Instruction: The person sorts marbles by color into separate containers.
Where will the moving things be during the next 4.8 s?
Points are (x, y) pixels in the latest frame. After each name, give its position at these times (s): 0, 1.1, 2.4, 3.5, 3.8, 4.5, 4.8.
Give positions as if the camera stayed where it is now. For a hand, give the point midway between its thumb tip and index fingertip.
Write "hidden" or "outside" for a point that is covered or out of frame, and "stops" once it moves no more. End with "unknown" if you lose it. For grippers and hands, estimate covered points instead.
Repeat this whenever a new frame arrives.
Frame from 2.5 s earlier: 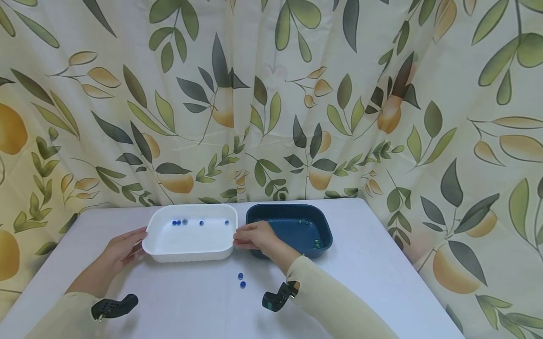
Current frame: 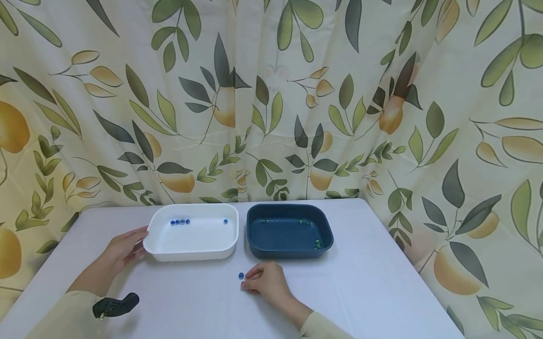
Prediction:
blue glass marble: hidden hidden (231, 228) (229, 225) (184, 225) stops
right hand: (253, 283) (255, 276) (242, 225) (240, 221) (240, 221) (242, 229) (247, 234)

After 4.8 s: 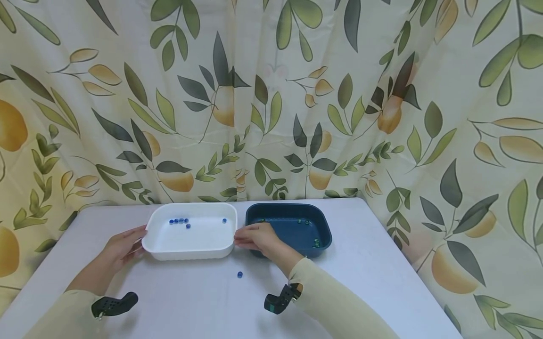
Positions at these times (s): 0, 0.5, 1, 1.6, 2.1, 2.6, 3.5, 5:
blue glass marble: (240, 275) (240, 275) (240, 275) (240, 275) (239, 274) (239, 273) (234, 268) (226, 227)
right hand: (245, 233) (253, 246) (254, 262) (254, 270) (252, 272) (250, 273) (246, 264) (236, 227)

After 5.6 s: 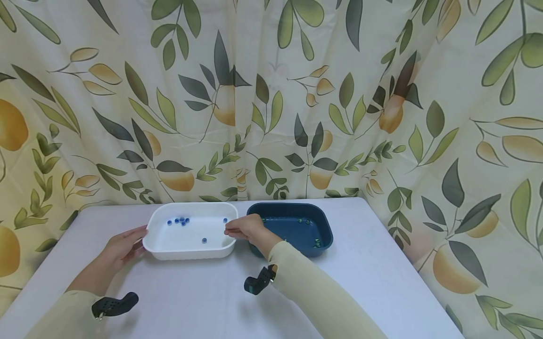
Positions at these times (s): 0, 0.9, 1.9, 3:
right hand: (236, 226) (237, 226) (240, 228) (257, 223)

